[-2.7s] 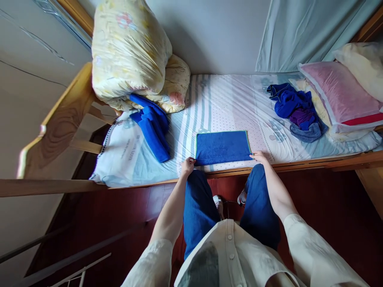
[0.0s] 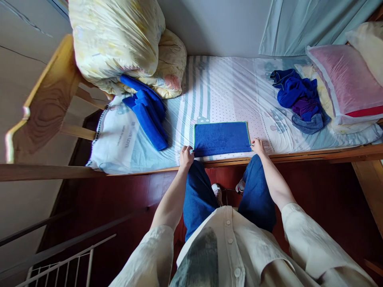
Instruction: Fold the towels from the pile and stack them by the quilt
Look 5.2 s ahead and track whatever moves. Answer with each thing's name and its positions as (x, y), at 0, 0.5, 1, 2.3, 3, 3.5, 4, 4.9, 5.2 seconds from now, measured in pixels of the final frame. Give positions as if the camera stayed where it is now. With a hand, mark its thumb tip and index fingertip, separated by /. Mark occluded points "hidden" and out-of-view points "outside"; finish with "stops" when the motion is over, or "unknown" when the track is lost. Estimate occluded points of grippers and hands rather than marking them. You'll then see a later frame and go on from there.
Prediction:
right hand: (250, 146)/(249, 144) (247, 154)/(244, 146) (251, 147)/(246, 146) (249, 143)/(253, 147) (249, 143)/(253, 146) (251, 143)/(251, 143) (247, 150)/(245, 143) (249, 142)/(246, 140) (248, 139)/(251, 143)

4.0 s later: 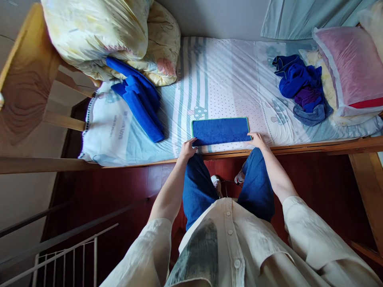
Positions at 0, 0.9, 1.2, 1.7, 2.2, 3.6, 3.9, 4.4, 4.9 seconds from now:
left hand: (195, 147)/(198, 138) (192, 141)/(194, 137) (190, 138)/(190, 137) (191, 140)/(191, 141) (191, 141)/(191, 140) (194, 144)/(197, 135) (192, 141)/(197, 135) (191, 136)/(191, 136) (190, 137)/(191, 139)
right hand: (246, 142)/(245, 135) (248, 133)/(245, 132) (247, 131)/(250, 135) (246, 132)/(252, 137) (246, 133)/(249, 134) (249, 137)/(243, 131) (248, 134)/(245, 130) (246, 129)/(249, 132) (245, 130)/(248, 135)

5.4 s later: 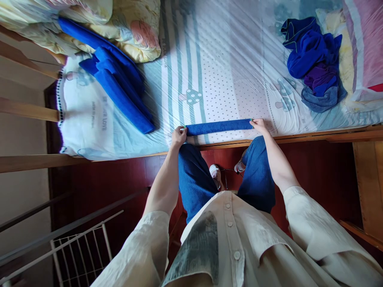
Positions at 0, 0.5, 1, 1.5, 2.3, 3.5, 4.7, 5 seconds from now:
blue towel with green trim: (218, 126) (219, 126) (219, 126) (222, 125) (218, 116) (121, 49) (109, 38) (130, 69)
left hand: (186, 128)/(185, 128) (185, 129)/(184, 128) (204, 133)/(203, 134) (195, 128)/(191, 130) (210, 128)/(204, 124) (155, 86)/(147, 84) (144, 71)/(130, 65) (159, 95)/(133, 86)
right hand: (247, 120)/(250, 124) (249, 123)/(251, 124) (247, 121)/(243, 117) (204, 134)/(199, 116) (198, 116)/(196, 109) (36, 13)/(57, 2) (45, 12)/outside (110, 59)/(125, 32)

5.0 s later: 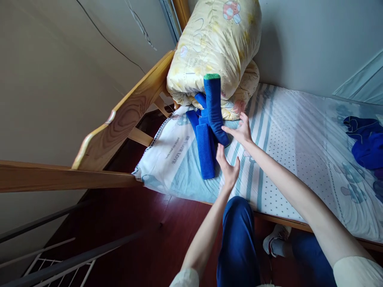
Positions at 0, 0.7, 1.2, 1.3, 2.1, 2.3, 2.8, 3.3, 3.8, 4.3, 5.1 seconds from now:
grey-blue towel with white lettering: (379, 190) (379, 190) (379, 190) (379, 190) hidden hidden hidden outside outside outside outside
left hand: (239, 157)/(224, 145) (281, 212)/(289, 203) (274, 207)/(281, 200) (273, 207)/(281, 200) (323, 227)/(324, 215) outside outside unknown
right hand: (222, 126)/(238, 112) (381, 221)/(381, 216) (370, 206)/(365, 200) (373, 206)/(371, 199) unknown

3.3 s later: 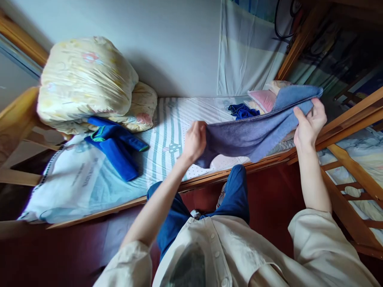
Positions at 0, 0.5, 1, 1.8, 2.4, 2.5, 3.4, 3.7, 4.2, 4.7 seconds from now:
grey-blue towel with white lettering: (254, 134) (195, 149) (179, 159) (188, 169) (199, 160) (199, 160) (203, 165) (201, 144) (197, 132) (199, 149)
left hand: (202, 125)/(206, 127) (214, 122)/(210, 122) (191, 130)/(185, 130) (155, 150)/(152, 143) (128, 151)/(123, 150) (121, 153)/(119, 155) (109, 146)/(112, 150) (129, 130)/(131, 132) (141, 155)/(147, 152) (158, 173)/(160, 177)
right hand: (294, 106)/(307, 97) (250, 148)/(253, 136) (201, 163)/(203, 161) (230, 168)/(233, 169) (260, 156)/(272, 153) (261, 157)/(275, 153) unknown

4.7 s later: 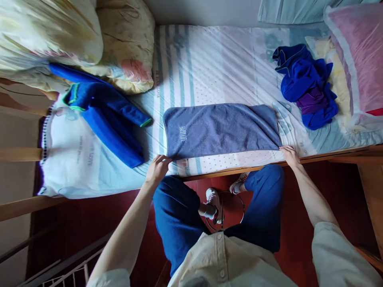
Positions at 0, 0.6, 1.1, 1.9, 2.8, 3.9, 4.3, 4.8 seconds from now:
grey-blue towel with white lettering: (221, 130) (221, 139) (219, 138) (217, 140) (221, 139) (211, 143) stops
left hand: (169, 160)/(173, 162) (163, 171)/(170, 171) (196, 145)/(197, 136) (209, 149)/(206, 139) (179, 149)/(174, 141) (214, 148)/(214, 136) stops
right hand: (284, 151)/(276, 151) (285, 159)/(275, 159) (242, 141)/(237, 134) (238, 144)/(239, 133) (260, 141)/(261, 131) (265, 118)/(265, 116) (264, 116)/(266, 115) (265, 115)/(266, 108)

